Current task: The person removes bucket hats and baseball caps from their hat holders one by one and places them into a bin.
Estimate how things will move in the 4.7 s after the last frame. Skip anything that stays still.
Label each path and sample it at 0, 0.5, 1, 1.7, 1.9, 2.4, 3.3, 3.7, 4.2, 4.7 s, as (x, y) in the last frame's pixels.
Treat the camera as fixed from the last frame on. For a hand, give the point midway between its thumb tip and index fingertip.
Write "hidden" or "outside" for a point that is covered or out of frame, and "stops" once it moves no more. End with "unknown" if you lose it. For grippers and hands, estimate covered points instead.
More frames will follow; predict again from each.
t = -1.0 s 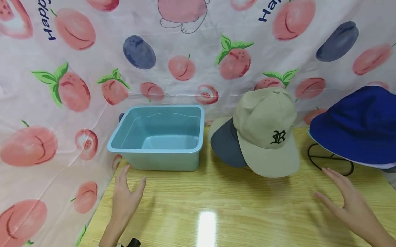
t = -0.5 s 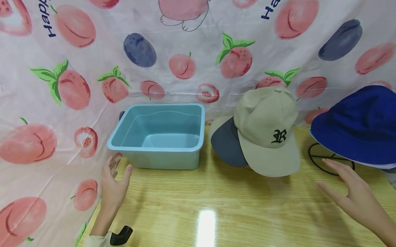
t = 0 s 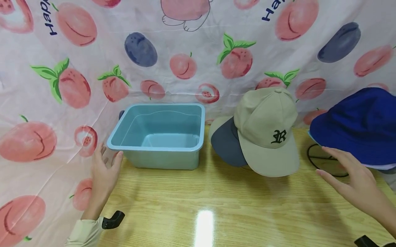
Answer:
left hand: (113, 147) (116, 136) (120, 137) stops
right hand: (318, 159) (320, 143) (312, 128) (305, 113) (299, 110) (284, 100) (269, 103) (270, 101) (274, 96) (282, 89)

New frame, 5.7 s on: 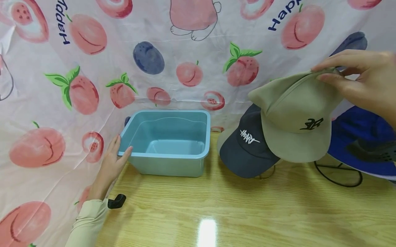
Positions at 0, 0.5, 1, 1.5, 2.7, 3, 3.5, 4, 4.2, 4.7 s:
beige baseball cap with black letter: (297, 113) (297, 100) (283, 91) hidden (209, 97) (203, 99) (191, 102) (180, 109) (175, 112) (173, 118)
right hand: (318, 72) (317, 53) (302, 41) unknown

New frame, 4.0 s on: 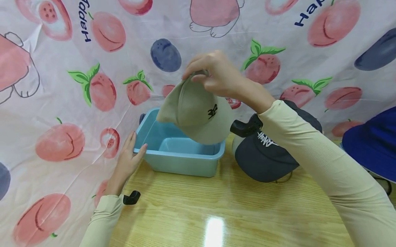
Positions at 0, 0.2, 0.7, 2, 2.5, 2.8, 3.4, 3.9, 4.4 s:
beige baseball cap with black letter: (198, 109) (193, 112) (191, 118) (187, 135) (188, 137) (186, 139) (183, 142) stops
right hand: (190, 79) (185, 84) (181, 91) (182, 113) (183, 118) (183, 120) (180, 124) (177, 125) (174, 128)

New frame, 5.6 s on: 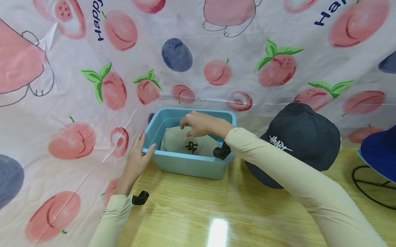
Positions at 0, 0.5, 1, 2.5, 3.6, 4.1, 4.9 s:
right hand: (185, 133) (194, 129) (206, 126) (252, 122) (277, 120) (286, 121) (299, 128)

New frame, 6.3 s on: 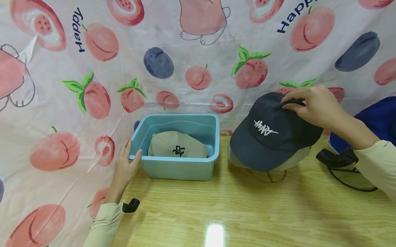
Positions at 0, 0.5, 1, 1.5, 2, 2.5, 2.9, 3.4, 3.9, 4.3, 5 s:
dark baseball cap with white lettering: (274, 130) (272, 123) (266, 114) (260, 112) (246, 111) (230, 113) (219, 115) (206, 121) (199, 121) (192, 123) (176, 130)
right hand: (283, 105) (282, 96) (278, 87) (270, 84) (256, 80) (238, 81) (227, 83) (213, 89) (206, 92) (198, 93) (184, 103)

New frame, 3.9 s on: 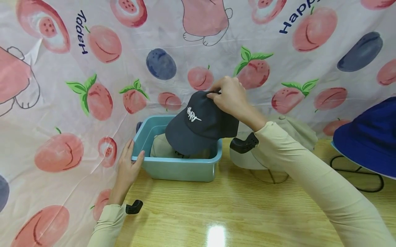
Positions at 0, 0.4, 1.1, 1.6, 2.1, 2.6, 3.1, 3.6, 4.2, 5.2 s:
dark baseball cap with white lettering: (202, 122) (195, 124) (178, 131) (177, 137) (173, 139) (176, 142) (177, 143) stops
right hand: (208, 92) (200, 94) (186, 104) (183, 117) (183, 134) (190, 144) (194, 146) (197, 138) (203, 133) (221, 129)

